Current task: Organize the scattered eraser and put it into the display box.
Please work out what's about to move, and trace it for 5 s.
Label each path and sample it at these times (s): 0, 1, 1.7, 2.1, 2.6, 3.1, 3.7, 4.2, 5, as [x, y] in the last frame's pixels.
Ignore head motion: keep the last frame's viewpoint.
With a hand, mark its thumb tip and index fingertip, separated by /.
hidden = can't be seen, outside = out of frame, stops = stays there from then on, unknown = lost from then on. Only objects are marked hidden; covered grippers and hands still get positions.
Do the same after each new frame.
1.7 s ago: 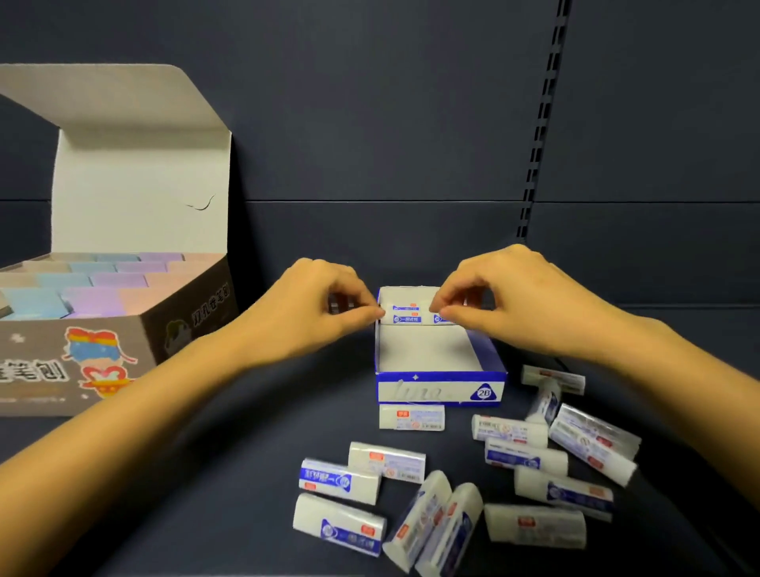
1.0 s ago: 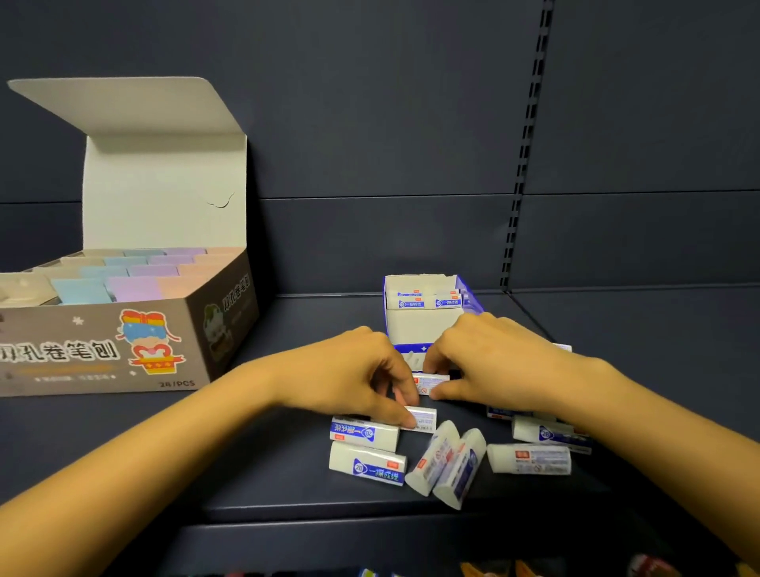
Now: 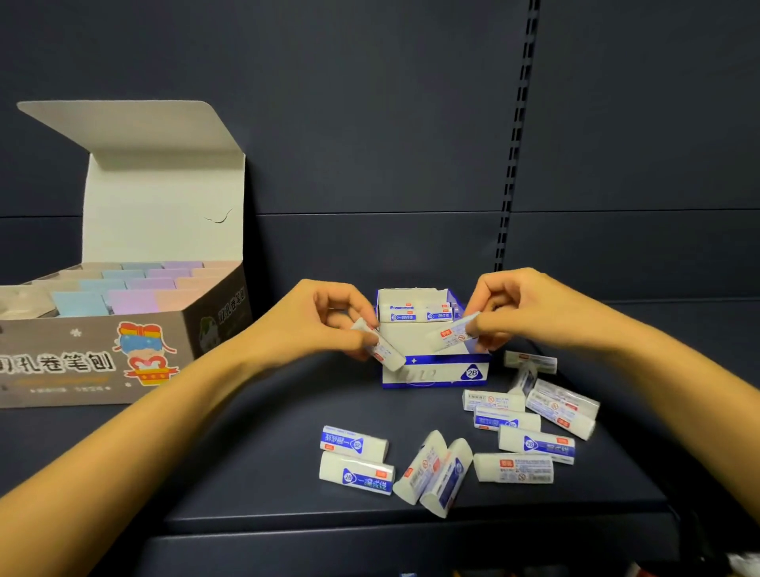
white eraser in printed sleeve: [455, 332] [465, 311] [453, 288] [454, 291] [452, 298] [447, 299] [455, 294] [448, 299] [436, 309]
white eraser in printed sleeve: [379, 345] [378, 321] [383, 301] [387, 302] [387, 307] [383, 296] [393, 288] [401, 295] [399, 323]
left hand: [370, 343]/[373, 331] [370, 316]/[384, 315] [396, 303]/[396, 301] [392, 293]/[394, 289] [407, 312]/[395, 302] [399, 276]/[403, 288] [387, 286]/[380, 286] [394, 293]/[388, 290] [401, 314]/[395, 309]
right hand: [464, 329]/[468, 326] [471, 308]/[483, 303] [461, 288]/[444, 282] [459, 290]/[445, 283] [453, 290]/[447, 292] [445, 292]/[439, 293] [443, 289]/[445, 302] [442, 298]/[446, 298] [425, 305]/[426, 298]

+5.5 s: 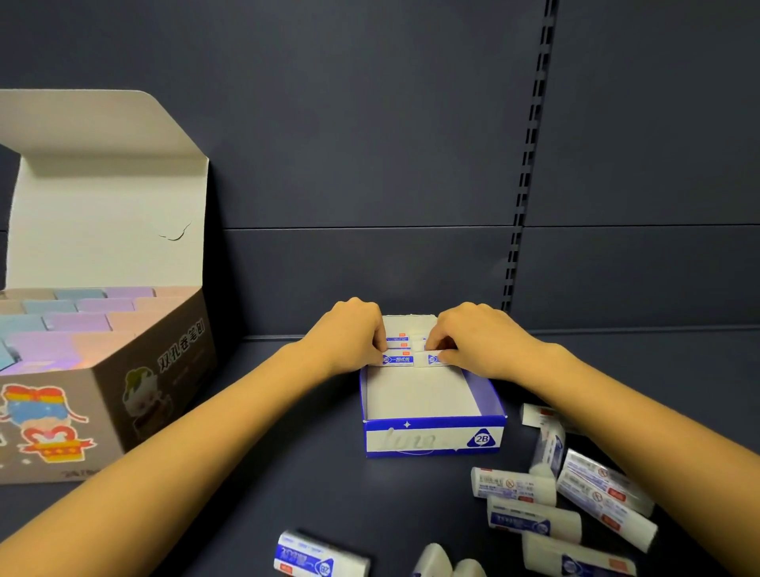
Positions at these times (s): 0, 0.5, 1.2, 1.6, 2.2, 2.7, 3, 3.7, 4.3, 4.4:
white eraser in printed sleeve: [431, 563] [431, 563] [431, 563] [431, 563] [408, 561] [384, 478] [378, 434] [378, 357] [402, 352] [400, 361]
white eraser in printed sleeve: [467, 570] [467, 570] [467, 570] [467, 570] outside outside outside [479, 401] [451, 335] [452, 332]
left hand: [387, 349]/[386, 341] [386, 345]/[385, 343] [396, 340]/[393, 337] [451, 541]/[391, 535] [454, 566]/[402, 538] [411, 465]/[383, 474] [356, 423]/[371, 433] [354, 363]/[354, 356] [391, 353]/[391, 349] [390, 361]/[387, 356]
right hand: [433, 345]/[422, 342] [441, 339]/[435, 345] [469, 366]/[456, 372] [475, 513]/[461, 502] outside outside outside [454, 420]/[484, 407] [440, 342]/[436, 331] [439, 345]/[436, 332]

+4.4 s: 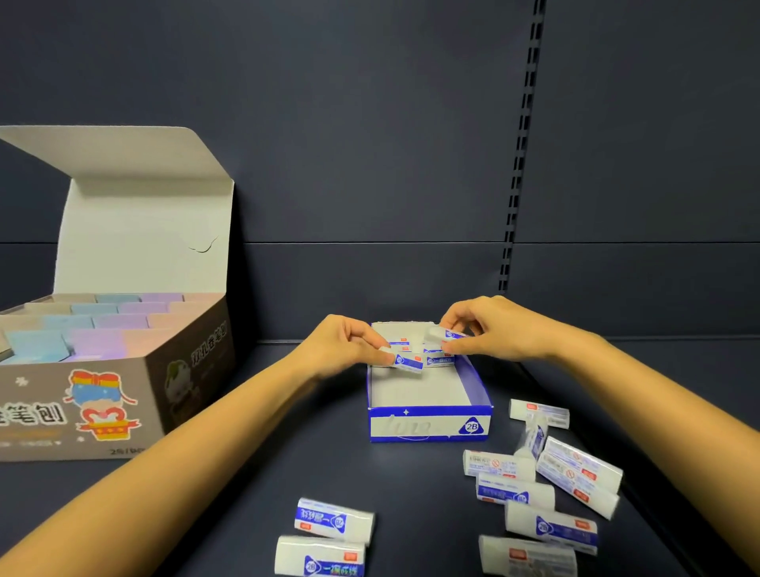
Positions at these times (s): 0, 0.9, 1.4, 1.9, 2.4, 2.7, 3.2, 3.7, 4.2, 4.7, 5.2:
white eraser in printed sleeve: [449, 337] [438, 354] [437, 364] stops
white eraser in printed sleeve: [334, 521] [334, 521] [334, 521] [334, 521] [334, 521] [334, 521] [334, 521] [339, 489] [319, 436] [362, 386] [406, 354]
white eraser in printed sleeve: [321, 557] [321, 557] [321, 557] [321, 557] [321, 557] [321, 557] [321, 557] [317, 564] [387, 502] [453, 380] [455, 338]
left hand: [393, 360]/[390, 355] [392, 353]/[390, 349] [391, 351]/[390, 348] [392, 354]/[391, 349] [391, 352]/[389, 349] [393, 343]/[392, 337] [354, 503]/[367, 488] [364, 504]/[370, 494] [336, 425]/[349, 397] [355, 374]/[349, 374] [401, 345]/[394, 348]
right hand: [436, 346]/[434, 335] [428, 360]/[418, 344] [431, 360]/[420, 347] [432, 350]/[424, 348] [436, 347]/[431, 353] [436, 349]/[430, 352] [388, 454]/[372, 452] outside/[319, 540] [378, 513]/[390, 499] [458, 392]/[448, 369] [452, 343]/[450, 329]

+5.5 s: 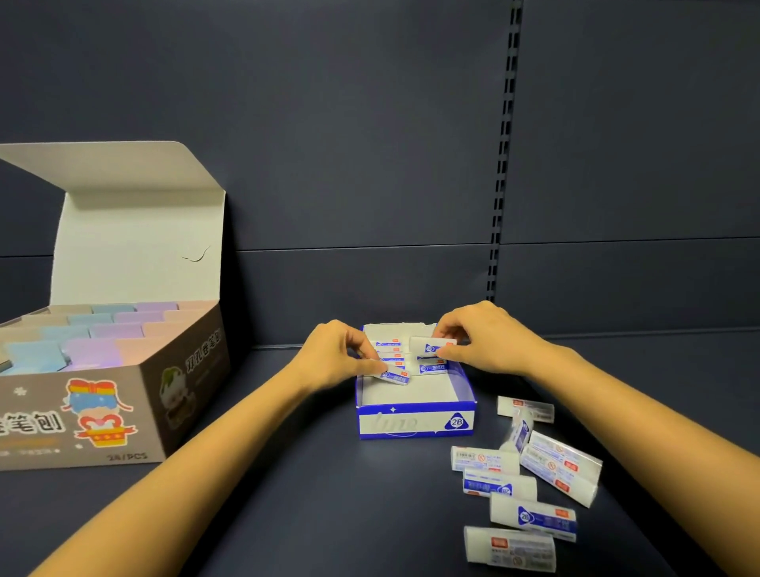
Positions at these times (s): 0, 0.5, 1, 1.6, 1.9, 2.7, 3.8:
white eraser in printed sleeve: [433, 347] [430, 371] stops
white eraser in printed sleeve: [484, 460] [484, 460] [484, 460] [484, 460] [484, 460] [489, 459] [416, 375]
white eraser in printed sleeve: [525, 409] [525, 409] [525, 409] [525, 409] [525, 409] [544, 388] [501, 360]
left hand: [388, 368]/[379, 367] [383, 365]/[381, 359] [382, 366]/[382, 357] [382, 354]/[384, 354] [394, 336]/[396, 334] [487, 434]/[496, 433] [420, 383]/[416, 375]
right hand: [432, 351]/[432, 339] [429, 364]/[426, 351] [426, 351]/[425, 343] [444, 334]/[439, 341] [509, 373]/[506, 373] [534, 400]/[543, 385] [490, 377]/[506, 359]

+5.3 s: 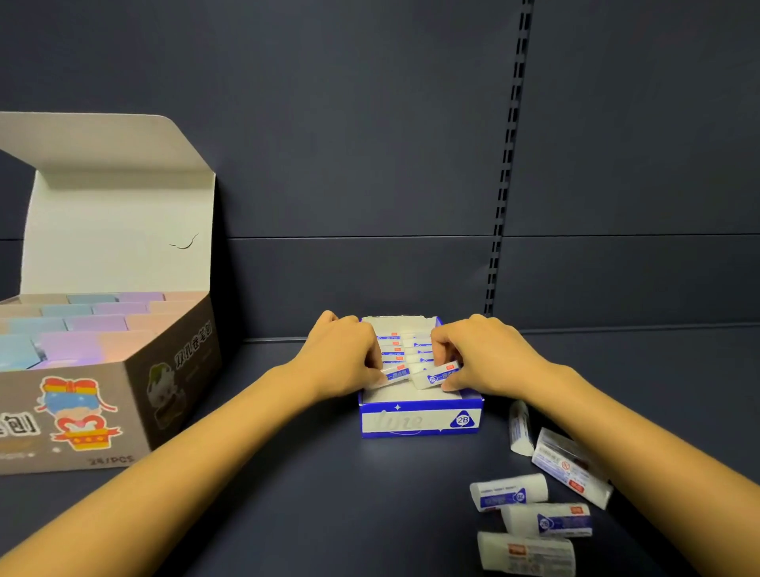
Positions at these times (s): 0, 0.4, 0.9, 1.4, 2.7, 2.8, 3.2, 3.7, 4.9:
white eraser in printed sleeve: [509, 491] [509, 491] [509, 491] [509, 491] [509, 485] [509, 485] [520, 475] [406, 362] [388, 388]
white eraser in printed sleeve: [520, 427] [520, 427] [520, 427] [520, 427] [526, 389] [522, 380] [513, 363] [475, 356] [434, 373]
left hand: [392, 365]/[384, 359] [393, 367]/[390, 358] [382, 369]/[380, 367] [383, 367]/[381, 367] [517, 486]/[539, 448] [522, 489]/[551, 447] [527, 478]/[536, 458] [414, 378]/[406, 351] [395, 385]/[387, 374]
right hand: [435, 378]/[440, 360] [431, 370]/[435, 356] [433, 359]/[427, 348] [438, 362]/[433, 364] [507, 378]/[529, 375] [501, 373]/[523, 370] [494, 354]/[512, 348] [462, 355]/[469, 348] [422, 377]/[421, 360]

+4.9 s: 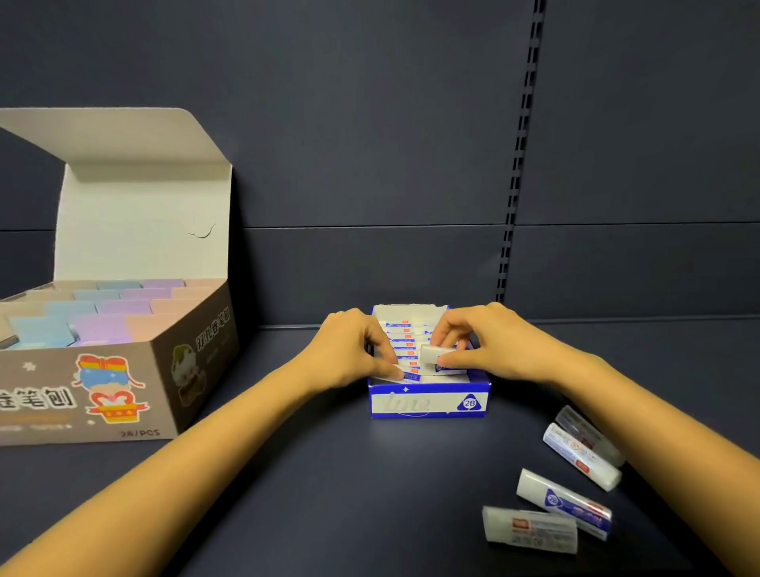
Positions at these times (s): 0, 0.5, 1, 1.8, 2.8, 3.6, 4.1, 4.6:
white eraser in printed sleeve: [443, 358] [445, 370] stops
white eraser in printed sleeve: [564, 503] [564, 503] [564, 503] [564, 503] [545, 487] [399, 354] [405, 370] [402, 376]
white eraser in printed sleeve: [582, 457] [582, 457] [582, 457] [580, 456] [575, 399] [472, 341] [454, 353] [454, 360]
left hand: [405, 370]/[397, 359] [404, 359]/[403, 351] [400, 363]/[401, 353] [445, 342]/[446, 337] [534, 484]/[523, 468] [389, 360]/[389, 349] [398, 367]/[393, 353] [395, 373]/[391, 360]
right hand: [431, 362]/[431, 345] [436, 376]/[432, 359] [444, 366]/[437, 363] [556, 437]/[588, 450] [560, 421]/[564, 404] [459, 342]/[446, 335] [447, 353]/[432, 338] [439, 358]/[423, 345]

